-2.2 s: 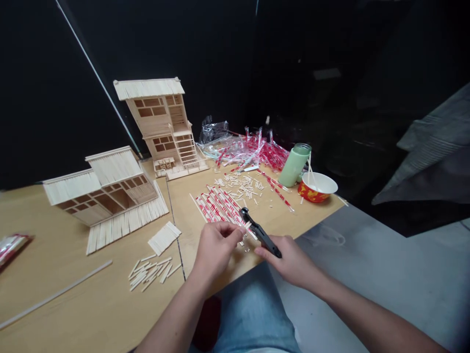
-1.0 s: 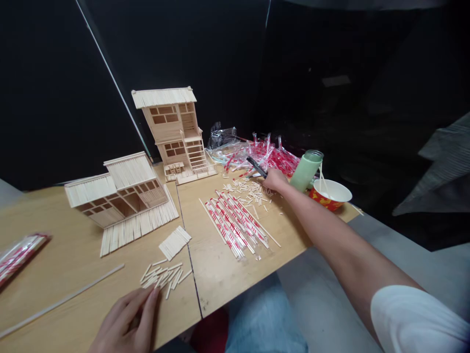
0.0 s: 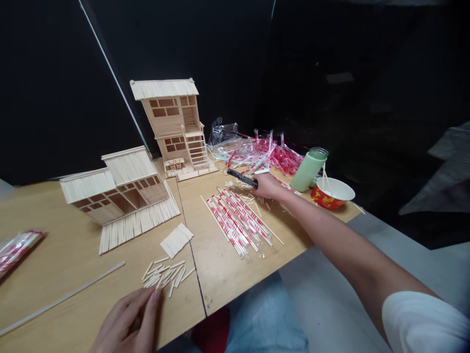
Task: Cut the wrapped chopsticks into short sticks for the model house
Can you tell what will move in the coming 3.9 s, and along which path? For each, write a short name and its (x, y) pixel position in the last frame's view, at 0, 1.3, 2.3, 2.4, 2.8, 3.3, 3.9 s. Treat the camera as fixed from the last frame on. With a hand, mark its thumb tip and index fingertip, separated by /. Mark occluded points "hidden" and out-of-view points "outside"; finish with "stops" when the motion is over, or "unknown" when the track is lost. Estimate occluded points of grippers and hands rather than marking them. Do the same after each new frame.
black hand cutter: (246, 179) (262, 219) (264, 227) (265, 227) (272, 227) (274, 179) (245, 195)
short wooden stick: hidden (231, 255) (230, 264) (230, 264) (229, 263) (211, 258) (210, 269)
short wooden stick: hidden (236, 248) (234, 258) (234, 256) (232, 258) hidden hidden
left hand: (159, 298)/(156, 295) (236, 255)/(239, 252) (231, 267)/(236, 266) (231, 265)/(235, 267) (230, 268)/(233, 268) (210, 265)/(213, 267) (208, 276)/(210, 279)
right hand: (254, 191)/(253, 187) (236, 251)/(245, 237) (234, 260)/(247, 242) (234, 259)/(247, 244) (234, 260)/(247, 246) (263, 200)/(268, 197) (252, 215)/(248, 212)

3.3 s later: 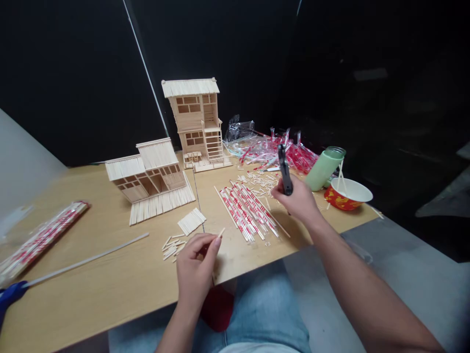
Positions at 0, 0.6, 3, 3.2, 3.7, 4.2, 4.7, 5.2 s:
black hand cutter: (285, 173) (256, 187) (274, 202) (304, 188) (312, 190) (270, 184) (241, 181) (240, 187)
short wooden stick: (221, 233) (219, 244) hidden hidden hidden (228, 214) (217, 202) (215, 202)
left hand: (220, 238)/(222, 242) (217, 248)/(219, 252) unknown
right hand: (272, 192)/(278, 189) (261, 206)/(258, 203) (286, 212)/(284, 205) (312, 202)/(313, 197) (325, 199)/(325, 198) (259, 202)/(263, 196) (219, 194)/(230, 192) (217, 200)/(225, 197)

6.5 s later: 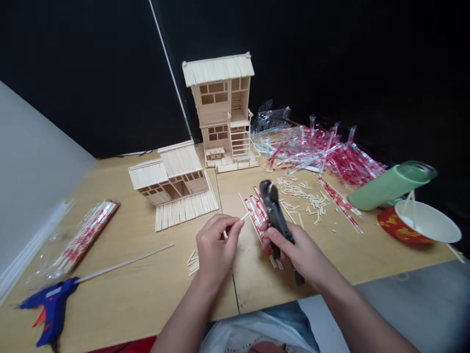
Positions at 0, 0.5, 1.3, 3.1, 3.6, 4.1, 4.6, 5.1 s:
black hand cutter: (277, 222) (287, 225) (311, 225) outside (442, 247) (372, 245) (265, 223) (265, 215)
short wooden stick: (242, 219) (265, 204) hidden hidden hidden (223, 261) (243, 253) (241, 246)
short wooden stick: (245, 216) (269, 202) (297, 203) hidden hidden hidden hidden hidden
short wooden stick: hidden hidden hidden hidden hidden (314, 258) (249, 256) (245, 241)
left hand: (242, 223)/(243, 225) (261, 211)/(261, 209) (286, 205)/(285, 210) (210, 275)/(208, 274) (189, 277)/(192, 276) (219, 265)/(222, 268) (242, 257)/(244, 259) (240, 248)/(242, 253)
right hand: (265, 229)/(263, 233) (280, 227)/(284, 250) (297, 225)/(309, 248) (463, 248)/outside unknown

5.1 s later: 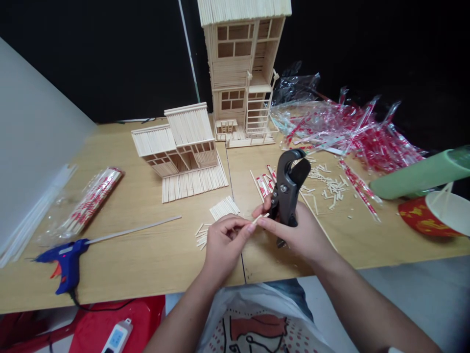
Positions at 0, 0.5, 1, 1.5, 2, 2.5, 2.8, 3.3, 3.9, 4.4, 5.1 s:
black hand cutter: (287, 192) (284, 191) (284, 190) (294, 216) (316, 205) (338, 210) (340, 201) (331, 197) (331, 184) (326, 183) (312, 193)
short wooden stick: (254, 223) (248, 227) (248, 221) (268, 192) (301, 183) (324, 187) (323, 185) (320, 181) (317, 176) (234, 227) (240, 212)
short wooden stick: (261, 218) (253, 223) (255, 217) (273, 190) (305, 182) (329, 185) (326, 179) (318, 179) hidden hidden hidden
left hand: (254, 225)/(255, 229) (249, 228)/(252, 229) (250, 222)/(252, 226) (261, 200)/(264, 198) (294, 189)/(296, 187) (319, 190)/(315, 193) (319, 182)/(312, 187) (312, 184)/(306, 189) (314, 178)/(308, 183) (233, 233)/(231, 235) (239, 218)/(242, 220)
right hand: (258, 219)/(266, 208) (252, 220)/(261, 210) (254, 212)/(262, 207) (286, 219)/(282, 233) (300, 211)/(313, 234) (322, 213)/(328, 235) (325, 203)/(336, 230) (322, 201)/(326, 224) (326, 192)/(337, 209) (334, 197)/(337, 195) (289, 218)/(297, 215)

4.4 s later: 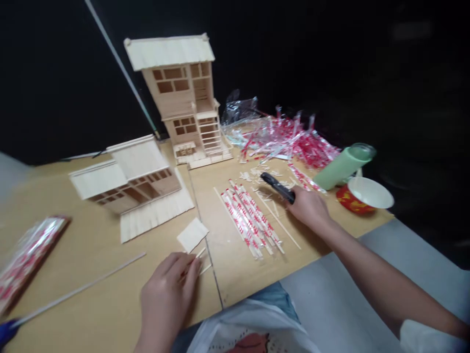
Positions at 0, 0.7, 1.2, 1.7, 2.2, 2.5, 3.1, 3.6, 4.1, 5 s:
black hand cutter: (280, 188) (259, 205) (240, 210) (249, 201) (242, 203) (243, 203) (245, 203) (246, 202) (247, 214) (281, 178)
short wooden stick: (200, 253) (201, 237) (217, 228) (215, 229) (216, 239) (214, 237) (216, 239) (214, 234) (222, 196) (245, 197)
short wooden stick: hidden hidden (220, 230) (217, 226) (217, 237) (216, 235) (217, 236) (216, 231) (226, 193) hidden
left hand: (199, 261)/(199, 263) (200, 245)/(204, 245) (218, 231)/(222, 233) (216, 235)/(219, 236) (216, 240)/(221, 241) (214, 238)/(218, 240) (217, 239)/(221, 241) (215, 236)/(217, 238) (219, 202)/(220, 203) (244, 199)/(241, 205)
right hand: (288, 200)/(291, 197) (245, 232)/(253, 228) (218, 236)/(228, 232) (216, 226)/(227, 221) (214, 231)/(228, 221) (213, 232)/(227, 223) (216, 232)/(228, 222) (216, 227)/(226, 222) (240, 216)/(245, 233) (274, 191)/(284, 201)

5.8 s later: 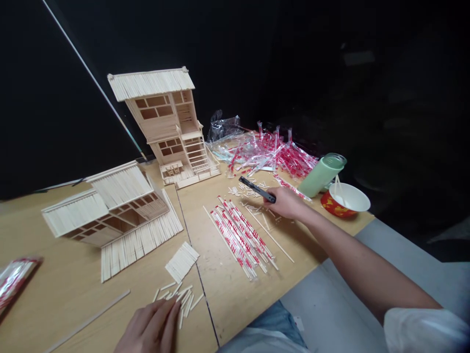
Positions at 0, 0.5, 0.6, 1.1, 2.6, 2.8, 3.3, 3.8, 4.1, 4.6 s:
black hand cutter: (258, 190) (248, 198) (252, 193) (273, 187) (225, 224) (226, 220) (224, 223) (225, 230) (229, 230) (274, 186)
short wooden stick: (203, 259) (179, 292) (184, 288) (207, 268) (208, 256) (207, 258) (209, 268) (204, 266) (204, 272) hidden
short wooden stick: hidden hidden hidden hidden (210, 258) (208, 256) (209, 265) (204, 265) (205, 272) hidden
right hand: (266, 204)/(266, 204) (261, 209)/(259, 204) (265, 207)/(263, 202) (267, 204)/(272, 201) (210, 260)/(214, 248) (205, 261)/(214, 244) (206, 266)/(216, 246) (200, 272)/(214, 254) (208, 265)/(218, 251) (266, 200)/(274, 198)

